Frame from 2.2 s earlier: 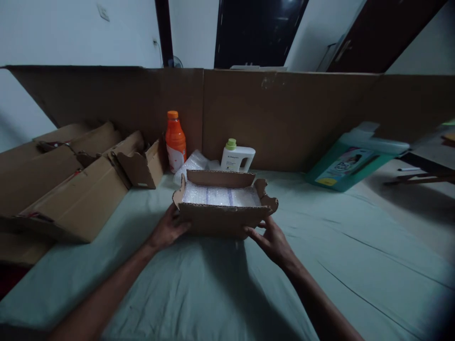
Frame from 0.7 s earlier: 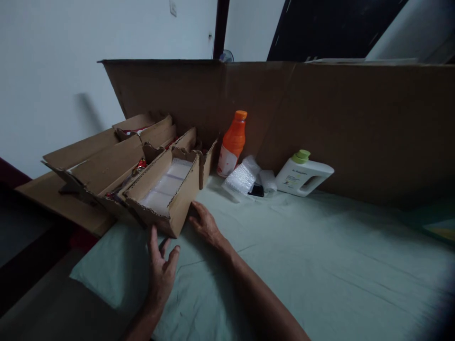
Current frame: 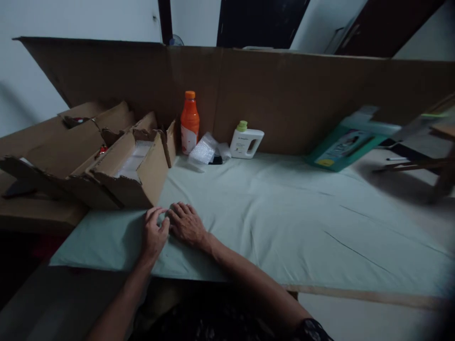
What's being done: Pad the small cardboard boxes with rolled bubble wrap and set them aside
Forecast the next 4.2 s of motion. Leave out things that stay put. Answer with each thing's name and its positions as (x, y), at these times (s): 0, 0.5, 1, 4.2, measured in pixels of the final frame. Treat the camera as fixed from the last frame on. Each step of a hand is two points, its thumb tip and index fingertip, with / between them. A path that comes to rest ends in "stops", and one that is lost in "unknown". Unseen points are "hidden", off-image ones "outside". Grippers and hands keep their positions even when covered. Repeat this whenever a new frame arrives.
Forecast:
left hand: (166, 216)/(167, 211) (168, 221)/(169, 218) (167, 221)/(170, 218) (225, 219)/(223, 201)
right hand: (168, 227)/(167, 213) (182, 262)/(177, 245) (234, 204)/(239, 199) (227, 162)/(220, 158)

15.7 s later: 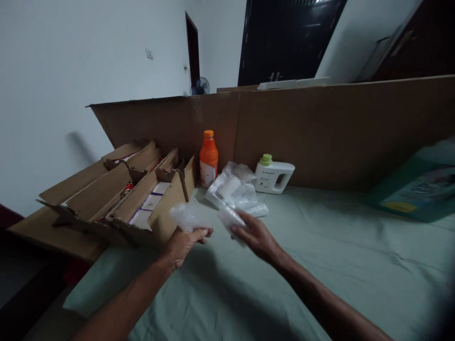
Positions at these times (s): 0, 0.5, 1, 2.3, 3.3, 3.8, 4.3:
small cardboard box with white and purple packs: (151, 208) (151, 208) (151, 208) hidden (252, 227) (250, 228) (241, 227)
bubble wrap piece: (191, 218) (225, 224) (227, 157) (226, 163) stops
large bubble wrap sheet: (223, 190) (223, 190) (223, 190) (223, 190) (223, 190) (223, 190) (383, 279)
left hand: (212, 230)/(210, 228) (240, 244)/(233, 248) (216, 261)/(218, 261) unknown
right hand: (228, 220)/(225, 213) (228, 220)/(226, 214) (228, 152)/(233, 153) (209, 259)/(199, 255) (312, 238)/(290, 230) (287, 201)/(283, 203) outside

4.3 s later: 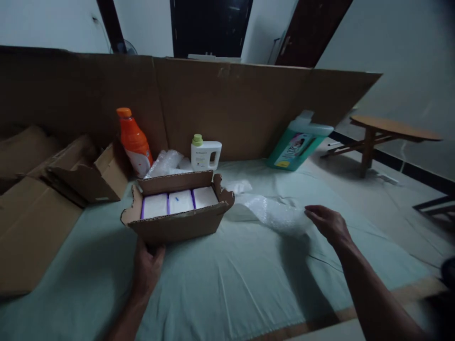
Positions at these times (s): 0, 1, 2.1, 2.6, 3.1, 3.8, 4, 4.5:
small cardboard box with white and purple packs: (178, 208) (178, 208) (185, 209) (183, 207) (188, 188) stops
bubble wrap strip: (238, 187) (254, 230) (247, 239) (247, 239) (247, 239) (233, 249) (194, 290) (154, 293)
large bubble wrap sheet: (274, 213) (245, 204) (167, 158) (162, 160) stops
left hand: (163, 241)/(152, 227) (161, 242)/(151, 228) (161, 242)/(152, 226) (162, 241)/(153, 225) (166, 214)/(162, 201) (177, 258)/(165, 231) (188, 274)/(179, 249) (137, 334)/(136, 317)
right hand: (302, 207)/(303, 210) (248, 214)/(249, 214) (184, 146)/(184, 148) (220, 222)/(216, 216) (212, 206)/(210, 197) (232, 224)/(228, 226) (196, 264)/(188, 263) (181, 317)/(178, 269)

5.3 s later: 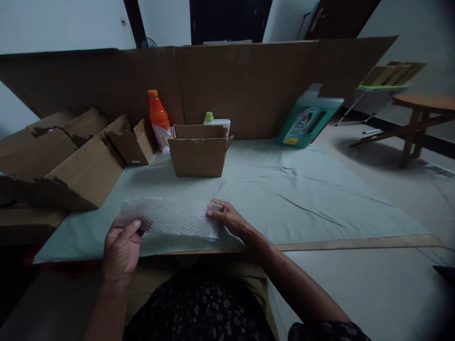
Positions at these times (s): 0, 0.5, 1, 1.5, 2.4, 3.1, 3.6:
bubble wrap strip: (171, 217) (196, 207) (204, 195) (204, 195) (204, 195) (202, 201) (201, 203)
left hand: (143, 217)/(137, 212) (166, 212)/(160, 204) (170, 193)/(164, 185) (187, 170)/(182, 163) (193, 198)/(192, 178) (173, 202)/(171, 194) (175, 200)/(170, 188)
right hand: (207, 213)/(211, 213) (223, 196)/(222, 191) (232, 178)/(233, 171) (219, 166)/(221, 160) (209, 191)/(203, 184) (232, 194)/(230, 186) (227, 192)/(226, 186)

